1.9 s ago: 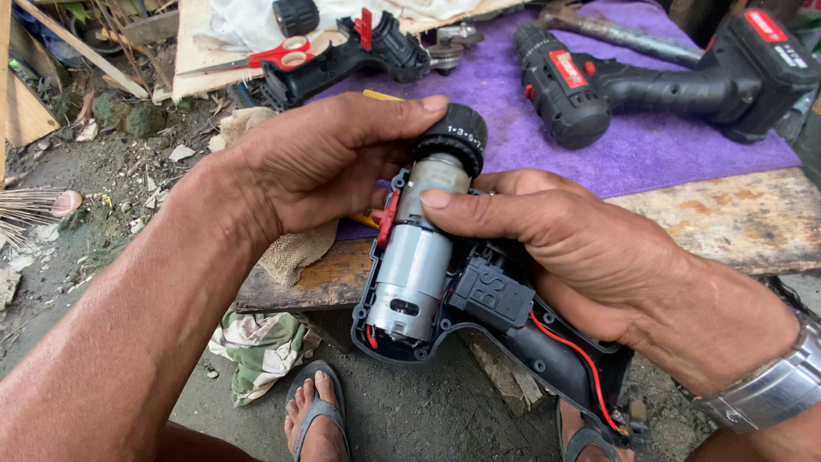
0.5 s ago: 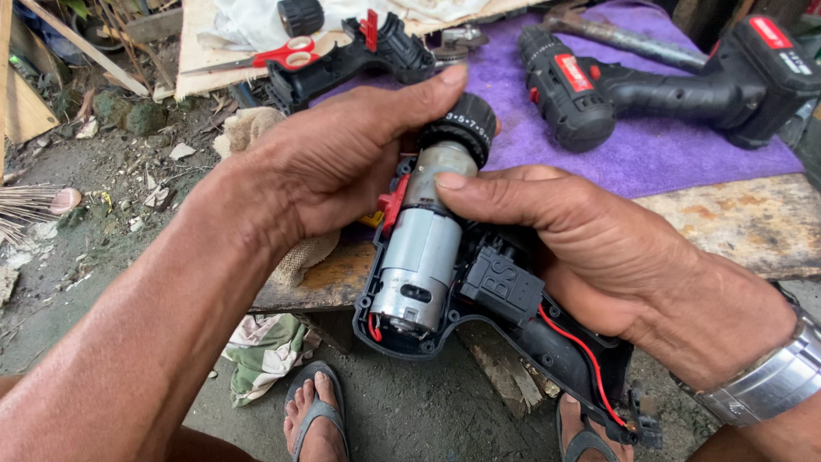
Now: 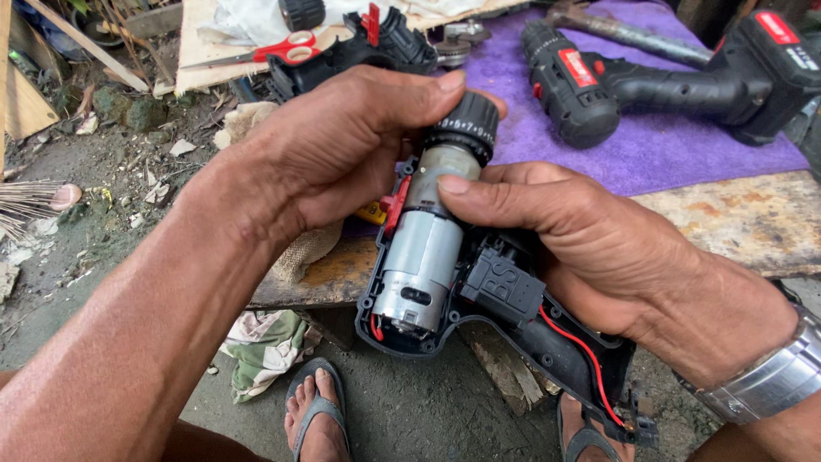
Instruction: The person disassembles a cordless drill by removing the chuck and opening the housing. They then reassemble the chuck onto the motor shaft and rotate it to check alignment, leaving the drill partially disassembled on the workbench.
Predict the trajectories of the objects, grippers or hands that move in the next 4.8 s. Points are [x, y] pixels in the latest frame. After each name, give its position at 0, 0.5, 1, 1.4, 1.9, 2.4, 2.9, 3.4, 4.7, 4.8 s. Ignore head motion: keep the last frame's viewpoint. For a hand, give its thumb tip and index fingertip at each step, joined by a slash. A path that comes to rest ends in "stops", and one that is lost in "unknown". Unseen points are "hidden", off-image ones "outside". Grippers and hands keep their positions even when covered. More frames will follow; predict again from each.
opened drill housing with silver motor: [464, 275] [465, 278] [460, 283] [462, 286] [465, 284] [467, 284] [471, 299] [469, 292] stops
black numbered clutch ring: [466, 124] [462, 134] [443, 103] [430, 109] [377, 161] [373, 172] [360, 185] [365, 184] [370, 172] [371, 173]
left hand: [470, 73]/[479, 105] [484, 97]/[478, 133] [446, 57]/[453, 94] [424, 69]/[443, 94] [438, 101]/[436, 151] [442, 132]/[451, 156] [427, 146]/[465, 166] [441, 157]/[456, 168] [437, 139]/[446, 160] [444, 134]/[449, 160]
right hand: [455, 182]/[422, 212] [452, 189]/[426, 208] [443, 201]/[403, 210] [436, 210]/[400, 211] [432, 214]/[404, 182] [441, 222]/[409, 198] [441, 248]/[401, 240] [432, 245]/[406, 214] [444, 235]/[413, 210] [445, 232]/[407, 202]

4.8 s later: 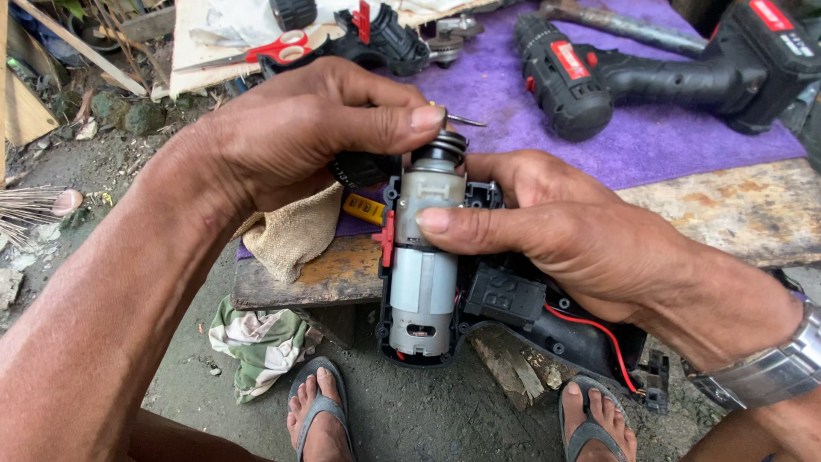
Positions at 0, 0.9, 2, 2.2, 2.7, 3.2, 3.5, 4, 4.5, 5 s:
black numbered clutch ring: [363, 169] [358, 175] [373, 174] [373, 174] [356, 174] [368, 175] [367, 176] [375, 179] [376, 177] [356, 184]
left hand: [436, 128]/[443, 155] [413, 116]/[442, 142] [451, 147]/[447, 168] [455, 144]/[442, 170] [419, 124]/[455, 149] [453, 139]/[426, 171] [449, 140]/[419, 171] [462, 155]/[415, 171] [463, 154]/[411, 166] [423, 149]/[454, 162]
right hand: [437, 227]/[401, 198] [444, 220]/[394, 214] [431, 225]/[407, 207] [437, 224]/[411, 204] [436, 230]/[405, 215] [436, 233]/[406, 210] [434, 230]/[431, 194] [426, 238]/[406, 218] [426, 235]/[405, 215] [429, 240]/[409, 225]

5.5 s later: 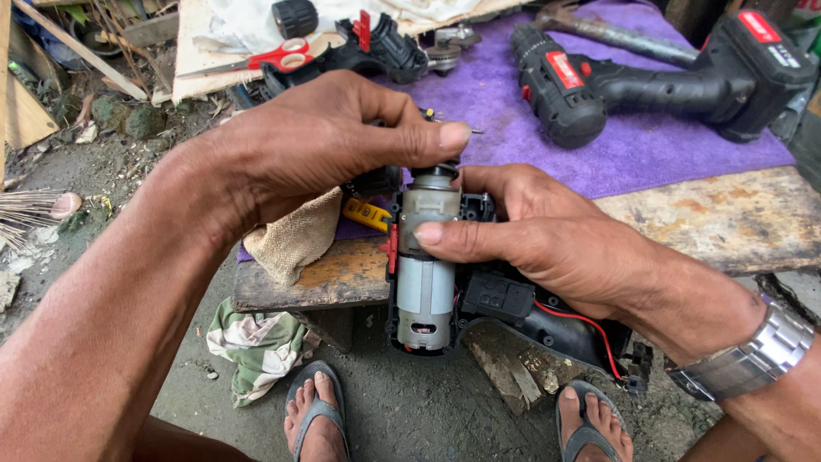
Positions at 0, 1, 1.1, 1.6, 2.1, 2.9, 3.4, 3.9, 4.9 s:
opened drill housing with silver motor: [463, 285] [463, 286] [463, 287] [466, 287] [469, 287] [470, 291] [470, 291] [471, 297] [479, 292]
black numbered clutch ring: [372, 180] [359, 166] [355, 153] [378, 108] [383, 112] [386, 99] [399, 103] [407, 115] [431, 121]
left hand: [460, 146]/[415, 178] [398, 79]/[417, 158] [386, 44]/[410, 142] [349, 58]/[388, 55] [362, 94]/[416, 100] [364, 93]/[410, 94] [375, 84]/[422, 83] [381, 91]/[439, 88] [413, 87]/[460, 102]
right hand: [431, 236]/[407, 221] [428, 239]/[403, 219] [424, 240]/[401, 212] [435, 234]/[404, 221] [437, 225]/[401, 224] [439, 228]/[398, 231] [440, 232]/[404, 221] [433, 246]/[391, 238] [443, 236]/[414, 237]

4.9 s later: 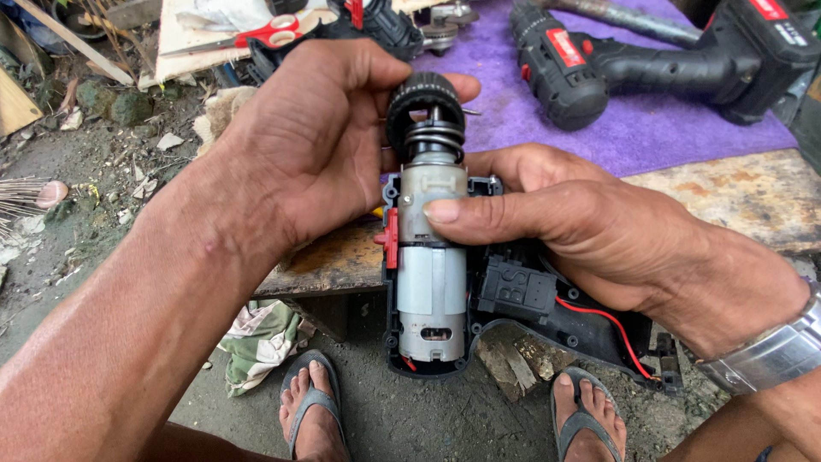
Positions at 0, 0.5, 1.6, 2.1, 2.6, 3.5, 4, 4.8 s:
opened drill housing with silver motor: [475, 281] [479, 280] [481, 309] [486, 305] [487, 301] stops
black numbered clutch ring: [425, 103] [421, 116] [402, 89] [428, 79] [422, 88] [432, 120] [443, 141] [440, 153]
left hand: [406, 65]/[455, 82] [415, 81]/[438, 99] [375, 60]/[437, 60] [408, 36]/[415, 57] [401, 21]/[413, 61] [439, 38]/[442, 89] [457, 68]/[453, 121] [468, 99]/[458, 140]
right hand: [438, 222]/[407, 224] [451, 206]/[402, 225] [445, 253]/[403, 262] [449, 238]/[406, 250] [456, 237]/[408, 242] [453, 220]/[413, 245] [464, 222]/[421, 248] [458, 227]/[434, 226]

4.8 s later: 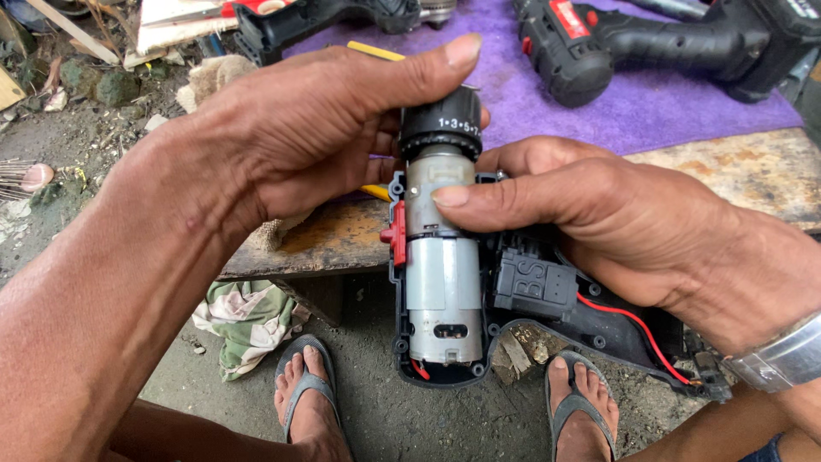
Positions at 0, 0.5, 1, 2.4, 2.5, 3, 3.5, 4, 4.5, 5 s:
opened drill housing with silver motor: [489, 273] [491, 269] [488, 267] [485, 248] [493, 243] [593, 200] [634, 198] [650, 190] [656, 205] [652, 206]
black numbered clutch ring: [441, 122] [446, 121] [448, 121] [448, 90] [456, 86] [573, 20] outside outside outside outside
complete black and red cordless drill: [672, 42] [672, 42] [672, 42] [672, 42] [672, 42] [672, 42] [672, 42] outside outside outside
left hand: [474, 60]/[461, 110] [474, 56]/[459, 107] [469, 47]/[466, 122] outside/[468, 85] outside/[469, 71] [514, 59]/[532, 94] [519, 53]/[498, 77] [554, 53]/[517, 84] [573, 84]/[539, 48] [572, 81]/[537, 46]
right hand: [461, 199]/[433, 203] [454, 200]/[425, 220] [450, 202]/[417, 218] [450, 176]/[421, 179] [458, 167]/[424, 180] [579, 103]/[525, 110] [636, 80]/[590, 98] [661, 69]/[589, 99] [657, 74]/[579, 110] [655, 77]/[576, 112]

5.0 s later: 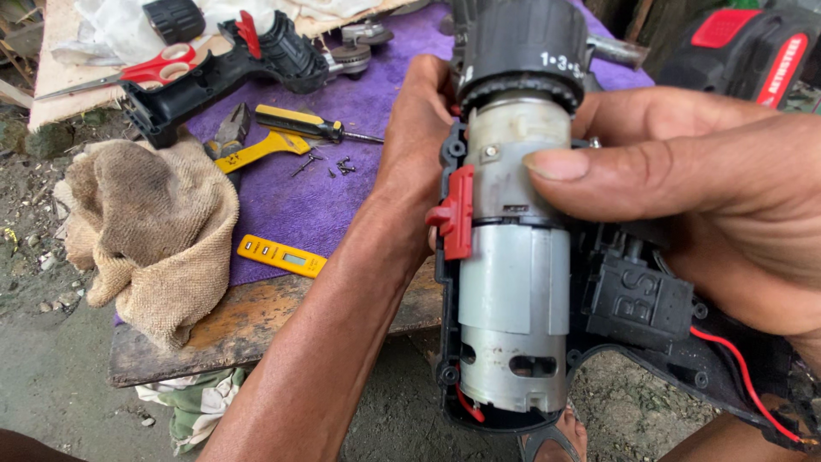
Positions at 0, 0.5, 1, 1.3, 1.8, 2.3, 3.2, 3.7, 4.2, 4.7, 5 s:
opened drill housing with silver motor: [579, 280] [578, 284] [575, 283] [573, 281] [572, 279] [570, 278] [560, 307] [558, 304] [561, 299] [559, 291] [561, 290]
black numbered clutch ring: [522, 53] [521, 57] [520, 60] [518, 62] [519, 63] [518, 63] [492, 90] [487, 107] [493, 97] [493, 92] [496, 79]
complete black and red cordless drill: [718, 60] [722, 65] [719, 64] [718, 63] [716, 64] [714, 64] [707, 72] [702, 80] [707, 76] [705, 72] [691, 64]
left hand: [508, 116]/[471, 80] [511, 123]/[474, 73] [515, 124]/[477, 67] [512, 126]/[474, 77] [512, 126]/[472, 78] [514, 123]/[470, 79] [451, 76]/[463, 55] [470, 94]/[470, 79] [484, 101]/[468, 65] [490, 83]/[481, 56] [474, 95]/[456, 80]
right hand: [561, 153]/[500, 171] [561, 160]/[499, 168] [556, 162]/[498, 165] [557, 163]/[503, 170] [555, 164]/[498, 172] [556, 165]/[499, 168] [523, 249]/[463, 167] [511, 255]/[457, 187] [519, 243]/[458, 176] [527, 230]/[466, 177] [525, 218]/[473, 162]

